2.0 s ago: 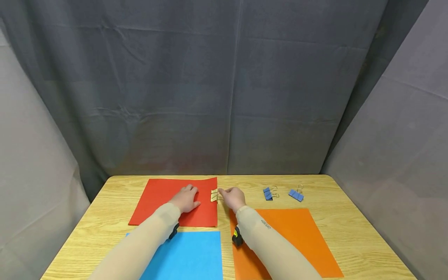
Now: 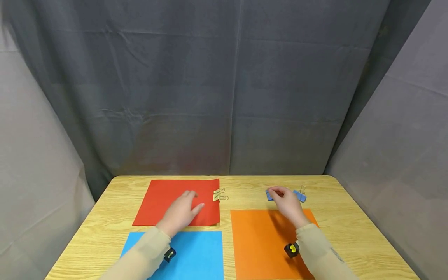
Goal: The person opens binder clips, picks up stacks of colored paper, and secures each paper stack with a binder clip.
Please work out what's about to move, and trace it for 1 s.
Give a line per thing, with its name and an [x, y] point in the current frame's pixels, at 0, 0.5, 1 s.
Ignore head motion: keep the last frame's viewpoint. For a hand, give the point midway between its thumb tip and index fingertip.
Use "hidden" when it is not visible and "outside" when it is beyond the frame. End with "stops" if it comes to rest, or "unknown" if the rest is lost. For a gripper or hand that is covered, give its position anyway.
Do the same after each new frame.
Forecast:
right hand: [274, 189] [278, 189] [289, 186]

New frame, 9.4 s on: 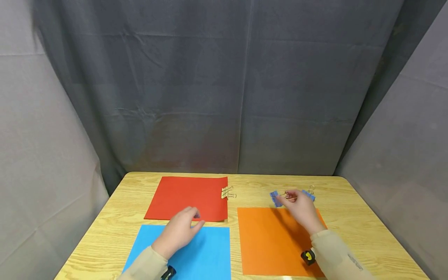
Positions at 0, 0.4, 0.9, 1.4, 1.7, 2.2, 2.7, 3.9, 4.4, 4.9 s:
blue binder clip: [276, 199] [273, 206] [269, 211] [261, 219] [258, 223] [254, 227] [254, 227] stops
left hand: [210, 220] [212, 227] [215, 234] [222, 233] [224, 233] [227, 236] stops
right hand: [286, 193] [284, 199] [281, 204] [274, 212] [271, 215] [268, 218] [267, 219] stops

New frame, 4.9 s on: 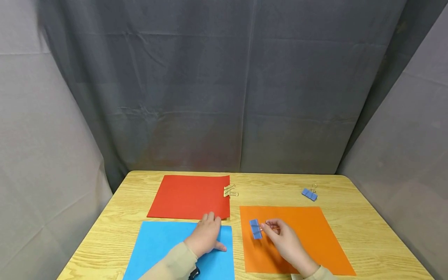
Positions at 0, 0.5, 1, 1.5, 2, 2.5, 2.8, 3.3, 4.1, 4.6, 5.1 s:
blue binder clip: [255, 229] [255, 229] [254, 230] [254, 233] [245, 239] [240, 241] [237, 241] [235, 241] [235, 241] [232, 244] [229, 245]
left hand: [230, 237] [231, 235] [230, 232] [225, 221] stops
right hand: [269, 221] [269, 221] [268, 222] [267, 224] [259, 229] [255, 232] [252, 233] [251, 233] [251, 233] [248, 235] [244, 236]

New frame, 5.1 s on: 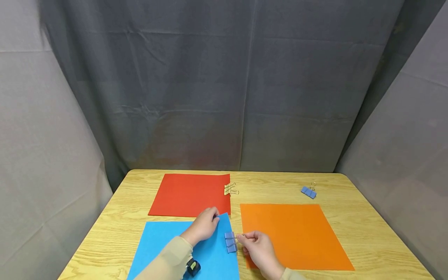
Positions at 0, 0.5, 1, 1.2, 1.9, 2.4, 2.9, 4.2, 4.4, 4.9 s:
left hand: [226, 217] [226, 217] [227, 217] [227, 217] [227, 218] [229, 219] [230, 221] [219, 246] stops
right hand: [246, 233] [246, 234] [245, 235] [245, 236] [244, 236] [245, 238] [245, 240] [245, 246] stops

